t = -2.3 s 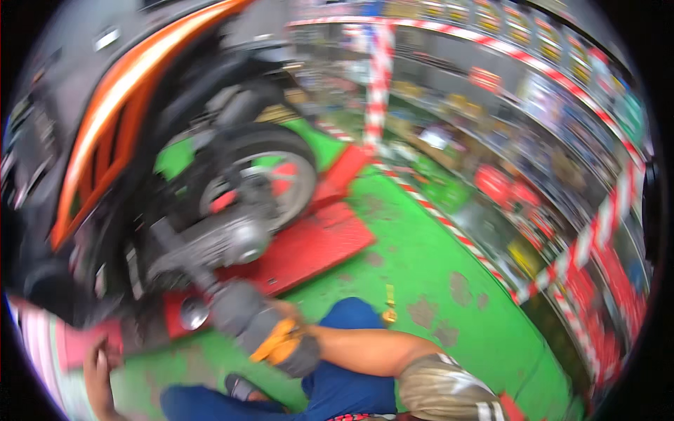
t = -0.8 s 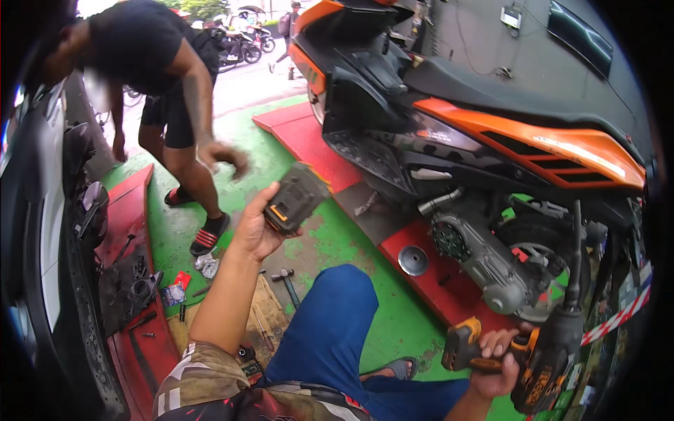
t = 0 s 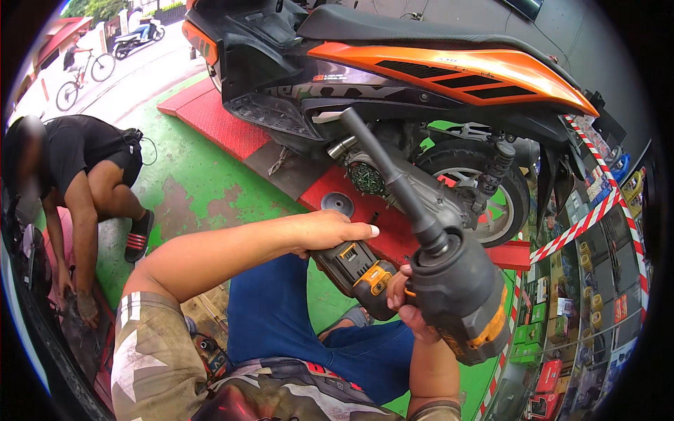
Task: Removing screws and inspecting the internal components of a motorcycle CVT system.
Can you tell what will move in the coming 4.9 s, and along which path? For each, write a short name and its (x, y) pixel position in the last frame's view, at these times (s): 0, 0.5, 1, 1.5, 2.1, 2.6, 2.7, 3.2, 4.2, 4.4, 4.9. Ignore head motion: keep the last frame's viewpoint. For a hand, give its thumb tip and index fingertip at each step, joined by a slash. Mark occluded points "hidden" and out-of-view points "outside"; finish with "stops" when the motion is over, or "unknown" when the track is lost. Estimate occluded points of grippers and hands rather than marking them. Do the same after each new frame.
black and orange cordless impact wrench: (455, 295) (474, 284) (502, 277) (544, 272) (542, 272) (501, 286) (469, 290) (381, 270) (345, 272) (337, 270) (342, 275)
black and orange battery pack: (342, 263) (346, 272) (354, 256) (405, 226) (411, 224) (402, 268) (405, 275) (423, 280) (401, 237) (403, 230) (400, 223)
left hand: (378, 228)/(352, 250) (387, 209)/(372, 256) (381, 180)/(383, 223) (398, 285)/(400, 174) (402, 280)/(404, 173) (364, 193)/(380, 189) (371, 175)/(391, 196) (388, 213)/(389, 228) (368, 243)/(376, 242) (371, 258)/(392, 243) (373, 263)/(397, 240)
right hand: (409, 314)/(417, 259) (416, 295)/(423, 244) (460, 269)/(466, 222) (530, 245)/(525, 216) (536, 245)/(526, 222) (454, 274)/(470, 255) (428, 279)/(438, 268) (384, 286)/(395, 262) (359, 276)/(366, 257) (352, 271)/(359, 251) (352, 271)/(360, 254)

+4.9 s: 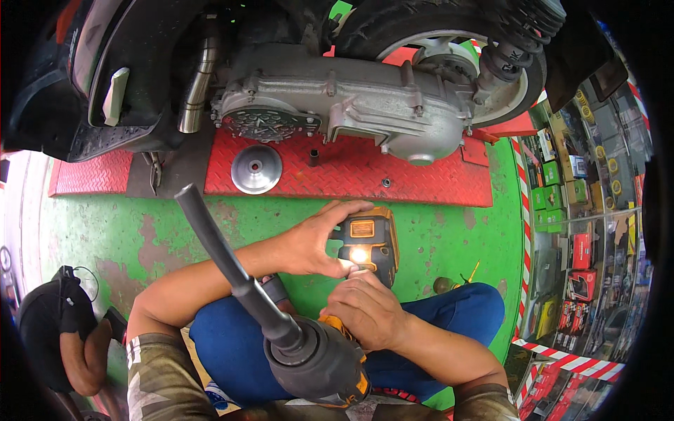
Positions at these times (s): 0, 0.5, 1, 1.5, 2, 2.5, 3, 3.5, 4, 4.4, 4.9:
black and orange cordless impact wrench: (318, 358) (318, 359) (318, 361) (338, 266) (333, 244) (329, 242) (333, 239) (294, 243) (285, 240) (286, 239) (290, 230)
black and orange battery pack: (372, 236) (374, 231) (375, 232) (400, 259) (405, 246) (404, 243) (408, 240) (379, 235) (370, 237) (368, 238) (363, 235)
left hand: (351, 272)/(369, 204) (350, 268)/(370, 200) (348, 269)/(370, 200) (311, 185)/(341, 201) (328, 183)/(338, 191) (330, 180)/(338, 191) (331, 181)/(339, 189) (283, 185)/(295, 191) (284, 182)/(290, 190) (285, 178)/(291, 186) (281, 176)/(288, 182)
right hand: (328, 325)/(325, 304) (328, 319)/(318, 305) (328, 321)/(320, 309) (348, 276)/(353, 244) (354, 252)/(356, 226) (355, 249)/(356, 231) (354, 250)/(355, 224) (323, 250)/(319, 224) (313, 249)/(312, 224) (305, 244)/(312, 230) (309, 243)/(313, 214)

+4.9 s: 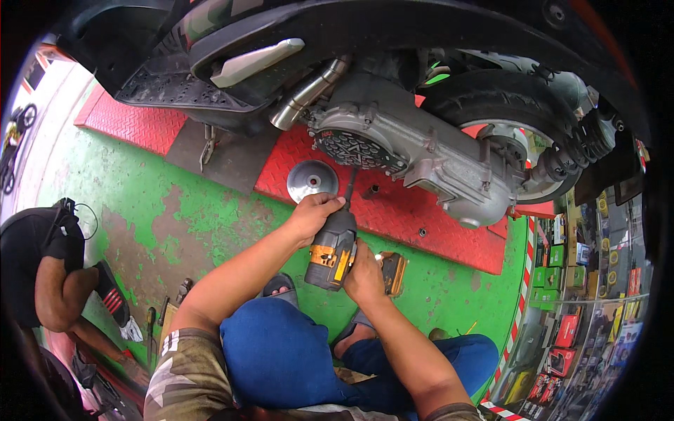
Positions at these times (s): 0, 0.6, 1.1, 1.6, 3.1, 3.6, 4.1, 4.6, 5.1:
black and orange cordless impact wrench: (333, 250) (328, 271) (323, 271) (323, 266) (280, 242) (279, 240) (286, 264) (301, 244) (302, 242)
black and orange battery pack: (396, 274) (414, 273) (400, 279) (397, 274) (362, 261) (363, 258) (371, 270) (365, 263) (365, 258)
left hand: (343, 199)/(345, 207) (340, 200)/(356, 206) (351, 189)/(356, 198) (358, 182)/(358, 196) (302, 170)/(304, 180) (304, 165)/(309, 176) (296, 194)/(307, 203) (311, 185)/(318, 193) (317, 182)/(319, 192)
right hand: (344, 268)/(357, 242) (340, 283)/(356, 251) (326, 278)/(350, 251) (322, 276)/(348, 253) (305, 260)/(309, 237) (304, 255)/(309, 229) (313, 271)/(317, 244) (308, 258)/(322, 236) (307, 254)/(321, 240)

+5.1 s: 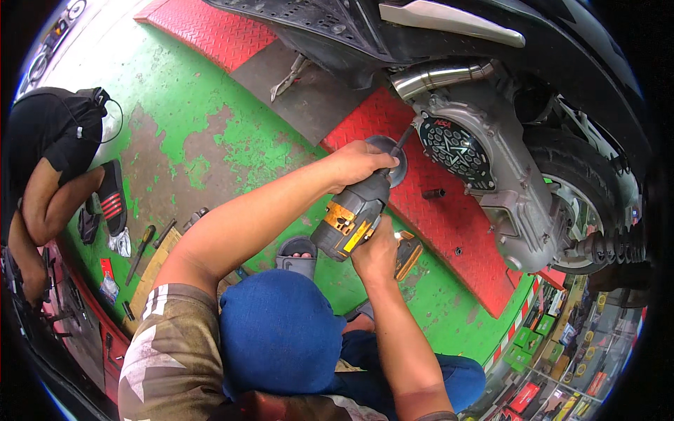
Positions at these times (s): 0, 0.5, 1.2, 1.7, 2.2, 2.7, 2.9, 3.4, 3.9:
black and orange cordless impact wrench: (354, 216) (354, 216) (385, 265) (391, 281) (417, 301) (431, 301) (433, 298) (433, 297) (419, 315)
black and orange battery pack: (409, 256) (413, 256) (428, 296) (449, 313) (469, 331) (477, 334) (476, 332) (475, 328) (472, 338)
left hand: (397, 162)/(391, 172) (398, 161)/(394, 173) (423, 218)/(420, 228) (426, 228)/(426, 237) (451, 254)/(448, 261) (469, 263)/(464, 265) (471, 261)/(462, 261) (472, 258)/(464, 264) (454, 271)/(449, 276)
right hand: (352, 229)/(372, 220) (355, 230)/(377, 212) (383, 275)/(405, 259) (407, 297)/(418, 278) (429, 318)/(438, 302) (440, 315)/(453, 299) (441, 312)/(453, 299) (441, 312)/(452, 301) (430, 331)/(442, 308)

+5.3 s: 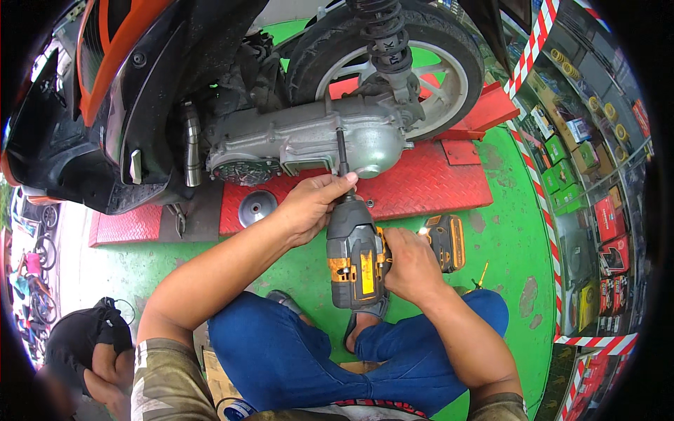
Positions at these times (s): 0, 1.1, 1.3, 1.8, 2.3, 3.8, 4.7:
black and orange cordless impact wrench: (356, 256) (447, 247) (438, 254) (414, 249) (409, 248) (405, 258) (400, 254)
black and orange battery pack: (451, 242) (510, 238) (478, 253) (445, 245) (435, 241) (446, 257) (438, 248)
left hand: (354, 177)/(355, 190) (430, 171)/(436, 183) (429, 180)/(430, 197) (417, 181)/(408, 193) (422, 173)/(412, 189) (405, 205)/(406, 213) (402, 198)/(401, 205)
right hand: (390, 261)/(389, 241) (458, 254)/(464, 217) (430, 269)/(445, 232) (394, 268)/(414, 238) (394, 255)/(404, 236) (414, 264)/(418, 241) (403, 257)/(411, 233)

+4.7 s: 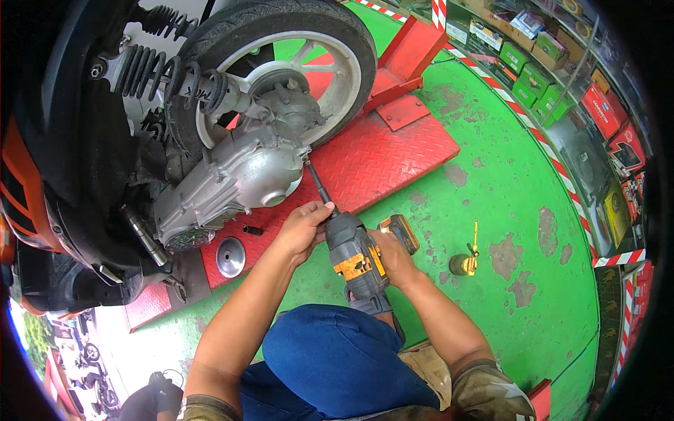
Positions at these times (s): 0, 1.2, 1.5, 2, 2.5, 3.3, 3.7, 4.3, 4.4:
black and orange cordless impact wrench: (356, 258) (355, 250) (352, 252) (355, 253) (345, 270) (329, 280) (365, 257) (394, 171) (400, 164)
black and orange battery pack: (402, 234) (399, 232) (393, 233) (380, 236) (410, 253) (406, 261) (445, 242) (458, 145) (456, 132)
left hand: (331, 203)/(335, 209) (330, 193)/(337, 205) (328, 195)/(335, 203) (327, 198)/(334, 208) (320, 221)/(330, 227) (308, 238)/(319, 241) (320, 241)/(327, 240) (168, 349)/(165, 337) (165, 361)/(163, 353)
right hand: (367, 256)/(364, 230) (363, 256)/(361, 231) (357, 260)/(357, 233) (352, 267)/(350, 239) (363, 278)/(361, 250) (355, 281)/(353, 268) (390, 257)/(386, 244) (417, 168)/(410, 155) (422, 159)/(413, 145)

